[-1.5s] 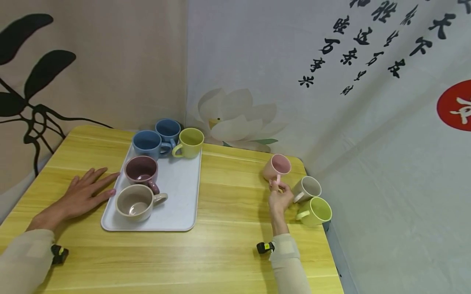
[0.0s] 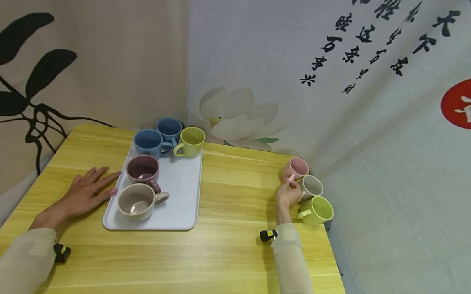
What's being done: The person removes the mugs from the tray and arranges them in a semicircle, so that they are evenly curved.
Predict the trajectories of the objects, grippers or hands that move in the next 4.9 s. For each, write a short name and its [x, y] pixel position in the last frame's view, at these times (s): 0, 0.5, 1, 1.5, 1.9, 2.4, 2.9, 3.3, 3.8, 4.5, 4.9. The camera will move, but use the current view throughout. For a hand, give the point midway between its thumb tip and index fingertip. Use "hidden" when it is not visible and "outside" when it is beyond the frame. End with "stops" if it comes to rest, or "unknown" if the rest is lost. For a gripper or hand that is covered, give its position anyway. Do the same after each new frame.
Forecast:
right hand: [283, 179] [283, 179] [284, 180] [283, 181] [282, 179] [281, 179] [266, 176] [253, 177] [242, 175] [230, 174] [220, 175]

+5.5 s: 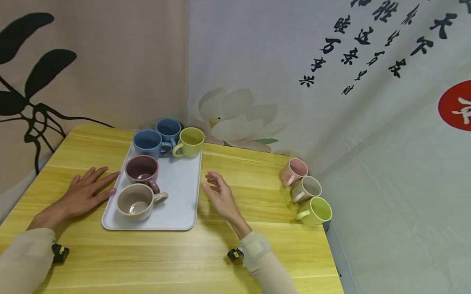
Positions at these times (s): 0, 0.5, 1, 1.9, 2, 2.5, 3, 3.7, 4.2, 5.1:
right hand: [201, 178] [177, 188] [162, 196] [158, 206] [158, 208] [155, 211] stops

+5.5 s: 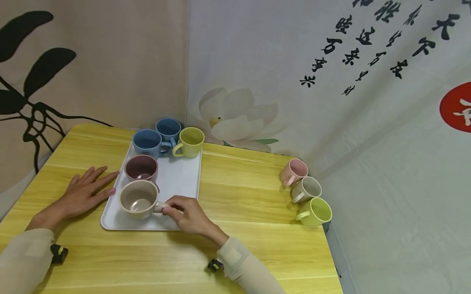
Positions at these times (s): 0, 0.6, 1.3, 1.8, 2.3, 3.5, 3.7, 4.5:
beige mug: [139, 199] [161, 207] [195, 200] [212, 190] [223, 180] [237, 167] [239, 165] [242, 161]
right hand: [159, 212] [179, 215] [209, 212] [224, 205] [233, 197] [242, 185] [243, 183] [244, 178]

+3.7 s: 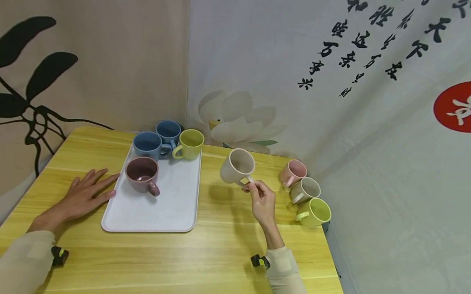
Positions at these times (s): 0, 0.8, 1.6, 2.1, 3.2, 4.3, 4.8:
beige mug: [238, 166] [242, 162] [247, 156] [260, 157] [274, 161] stops
right hand: [243, 184] [244, 179] [245, 173] [254, 173] [267, 172] stops

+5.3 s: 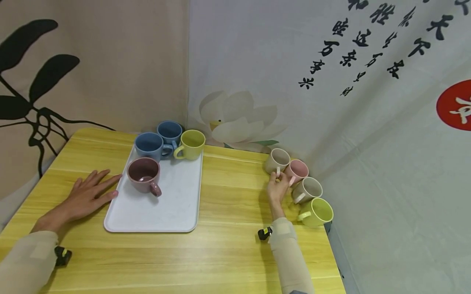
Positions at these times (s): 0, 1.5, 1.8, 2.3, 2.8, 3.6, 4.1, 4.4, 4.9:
plum purple mug: [144, 174] [144, 174] [144, 174] [144, 174] [144, 175] [146, 176] [153, 178] [164, 175] [189, 167]
right hand: [271, 173] [194, 181] [175, 187] [155, 191] [149, 193] [151, 194] [160, 196] [169, 193] [191, 188]

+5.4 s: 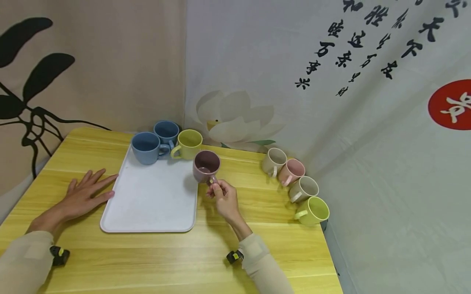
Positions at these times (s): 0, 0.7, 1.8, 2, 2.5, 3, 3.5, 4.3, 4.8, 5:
plum purple mug: [206, 166] [219, 166] [233, 159] [236, 158] [241, 157] [251, 157] [254, 156] stops
right hand: [207, 186] [218, 185] [232, 176] [234, 175] [240, 173] [248, 171] [251, 170] [254, 167] [258, 169] [260, 170]

